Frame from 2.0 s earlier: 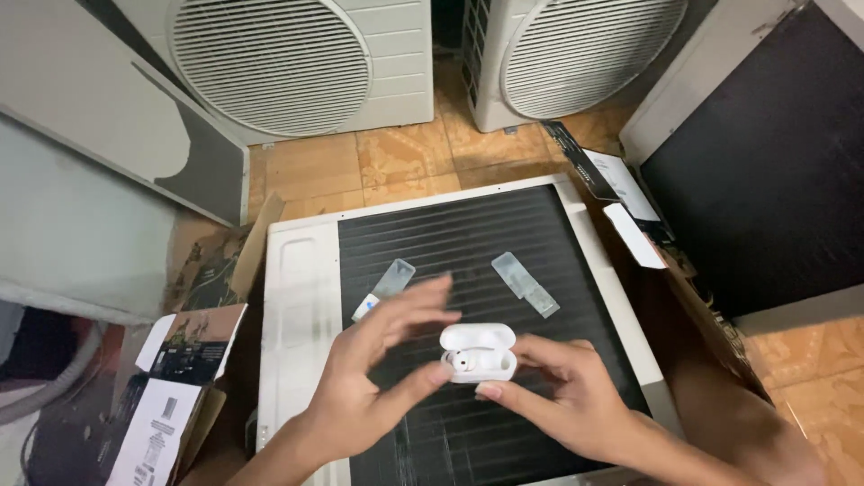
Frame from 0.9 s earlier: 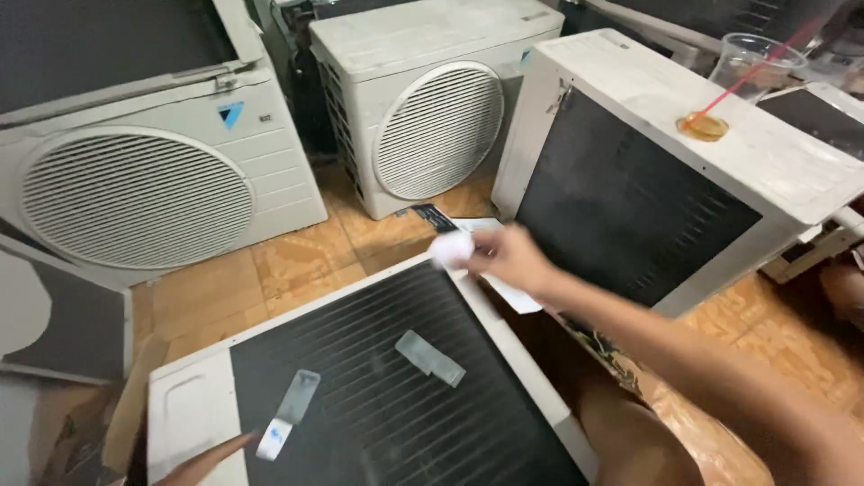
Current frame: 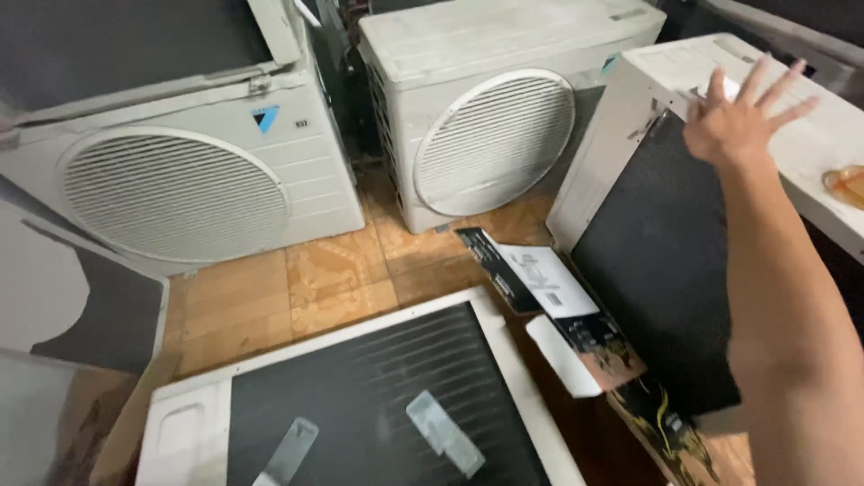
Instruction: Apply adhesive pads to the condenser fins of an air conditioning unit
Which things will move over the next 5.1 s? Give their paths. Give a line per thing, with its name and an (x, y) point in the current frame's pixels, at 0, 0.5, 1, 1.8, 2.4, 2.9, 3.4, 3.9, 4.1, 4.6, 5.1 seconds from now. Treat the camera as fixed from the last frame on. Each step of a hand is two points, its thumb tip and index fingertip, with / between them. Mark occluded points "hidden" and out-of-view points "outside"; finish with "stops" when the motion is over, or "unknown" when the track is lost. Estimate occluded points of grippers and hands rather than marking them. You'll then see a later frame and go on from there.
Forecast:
grey metal strip with white and blue label: (283, 459) (262, 454) (281, 448) outside outside outside outside outside outside outside outside
plain grey metal strip: (445, 433) (420, 419) (438, 412) (426, 414) outside outside outside outside outside outside outside
right hand: (696, 101)/(718, 74) (428, 471)/(454, 439) (434, 444)/(463, 422) (428, 436)/(447, 413) outside outside outside outside/(408, 481) outside/(415, 485) outside outside

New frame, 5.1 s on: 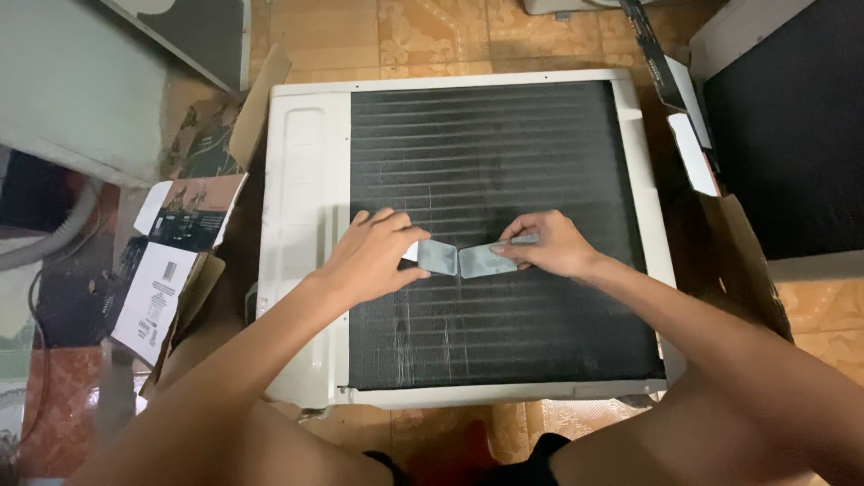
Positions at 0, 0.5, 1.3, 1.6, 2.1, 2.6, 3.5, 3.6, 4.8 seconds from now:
grey metal strip with white and blue label: (427, 254) (431, 255) (440, 252) (444, 248) (439, 241) (448, 233) (389, 204) (385, 201) (426, 158)
plain grey metal strip: (498, 257) (495, 251) (489, 253) (491, 255) (486, 265) (534, 183) (662, 156) (653, 156) (519, 150)
left hand: (421, 269)/(420, 236) (427, 270)/(427, 238) (436, 268)/(439, 227) (440, 267)/(458, 200) (443, 264)/(445, 179) (456, 267)/(453, 209) (412, 227)/(398, 180) (408, 225)/(393, 173) (443, 154)/(438, 139)
right hand: (501, 250)/(503, 242) (495, 248)/(501, 239) (492, 248)/(494, 242) (493, 254)/(497, 244) (487, 276)/(490, 245) (536, 219)/(539, 167) (660, 162)/(675, 149) (651, 165)/(665, 168) (500, 149)/(501, 137)

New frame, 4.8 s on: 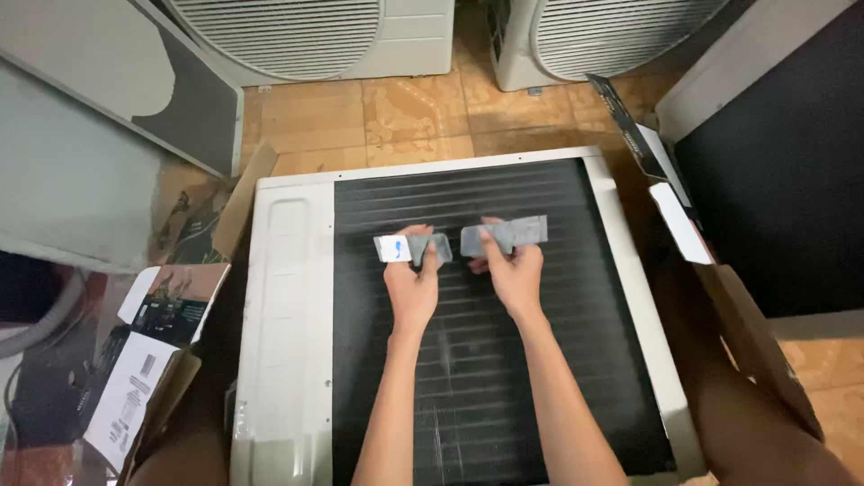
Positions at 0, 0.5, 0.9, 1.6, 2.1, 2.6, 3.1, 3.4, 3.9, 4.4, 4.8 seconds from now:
plain grey metal strip: (505, 235) (492, 240) (489, 241) (487, 244) (487, 242) (484, 243) (483, 245) (482, 245) (483, 245) (486, 245) (488, 255)
right hand: (487, 235)/(486, 222) (473, 243)/(470, 234) (465, 241)/(465, 263) (467, 247)/(465, 237) (462, 245)/(464, 242) (459, 243)/(461, 256) (459, 242)/(461, 272) (463, 243)/(462, 262) (463, 245)/(462, 271) (467, 242)/(462, 263) (468, 245)/(476, 269)

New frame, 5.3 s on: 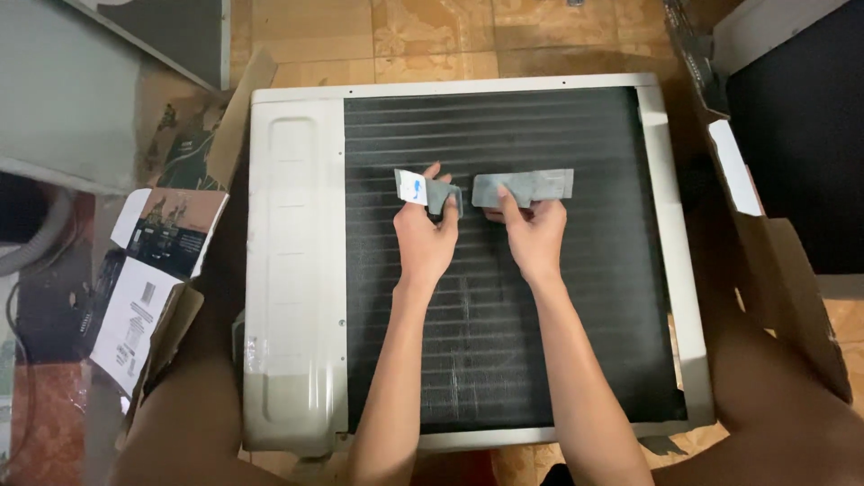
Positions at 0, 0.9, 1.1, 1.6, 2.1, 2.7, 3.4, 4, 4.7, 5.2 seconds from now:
grey metal strip with white and blue label: (428, 193) (434, 188) (434, 190) (435, 190) (434, 194) (434, 195) (431, 193) (431, 192) (428, 195) (418, 208)
plain grey metal strip: (522, 188) (515, 187) (513, 187) (513, 189) (517, 191) (517, 192) (516, 192) (512, 191) (510, 193) (537, 199)
left hand: (448, 199)/(436, 166) (453, 201)/(436, 162) (452, 200)/(437, 161) (454, 200)/(437, 160) (452, 201)/(434, 165) (452, 202)/(433, 164) (449, 201)/(430, 164) (449, 203)/(429, 163) (446, 206)/(428, 167) (441, 211)/(447, 197)
right hand: (498, 190)/(506, 194) (487, 188)/(502, 227) (490, 191)/(501, 219) (498, 197)/(495, 203) (497, 194)/(499, 209) (491, 190)/(504, 230) (491, 192)/(506, 232) (490, 197)/(506, 227) (481, 196)/(497, 237) (512, 194)/(522, 208)

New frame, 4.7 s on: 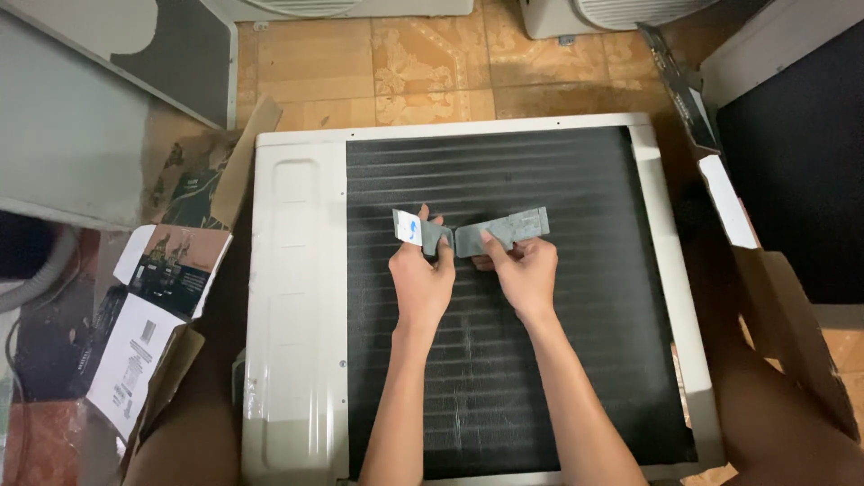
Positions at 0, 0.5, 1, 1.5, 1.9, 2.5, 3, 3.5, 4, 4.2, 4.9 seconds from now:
grey metal strip with white and blue label: (423, 234) (413, 247) (415, 311) (413, 323) (420, 321) (419, 333) (411, 325) (401, 326) (419, 335) (422, 336) (430, 336)
plain grey metal strip: (502, 231) (529, 235) (559, 318) (540, 322) (544, 319) (532, 327) (528, 325) (526, 326) (521, 326) stops
left hand: (440, 244)/(423, 206) (435, 249)/(441, 236) (420, 285)/(445, 279) (369, 324)/(435, 304) (357, 324)/(425, 312) (350, 321)/(397, 331) (361, 301)/(371, 298) (349, 317)/(382, 315) (399, 299)/(422, 325) (406, 301)/(426, 327) (420, 303)/(436, 329)
right hand: (474, 234)/(491, 275) (504, 232)/(515, 245) (553, 293)/(550, 294) (582, 280)/(538, 304) (638, 312)/(548, 313) (611, 298)/(563, 329) (571, 294)/(572, 310) (585, 296)/(560, 320) (554, 281)/(548, 319) (548, 283)/(541, 320) (552, 287)/(533, 328)

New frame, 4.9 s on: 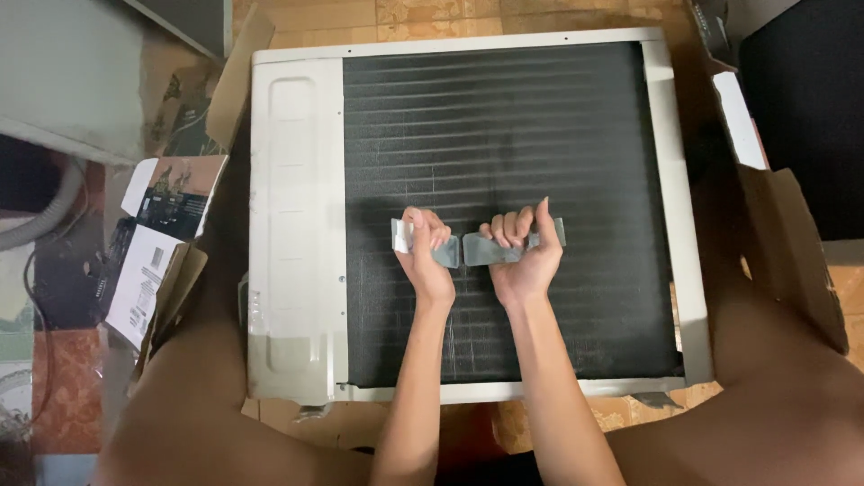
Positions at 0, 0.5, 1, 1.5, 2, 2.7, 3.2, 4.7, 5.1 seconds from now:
left hand: (415, 211)/(432, 239) (424, 211)/(436, 239) (428, 210)/(443, 236) (430, 213)/(443, 237) (428, 213)/(444, 237) (415, 214)/(450, 237) (405, 212)/(439, 236) (414, 212)/(448, 235) (414, 212)/(451, 234)

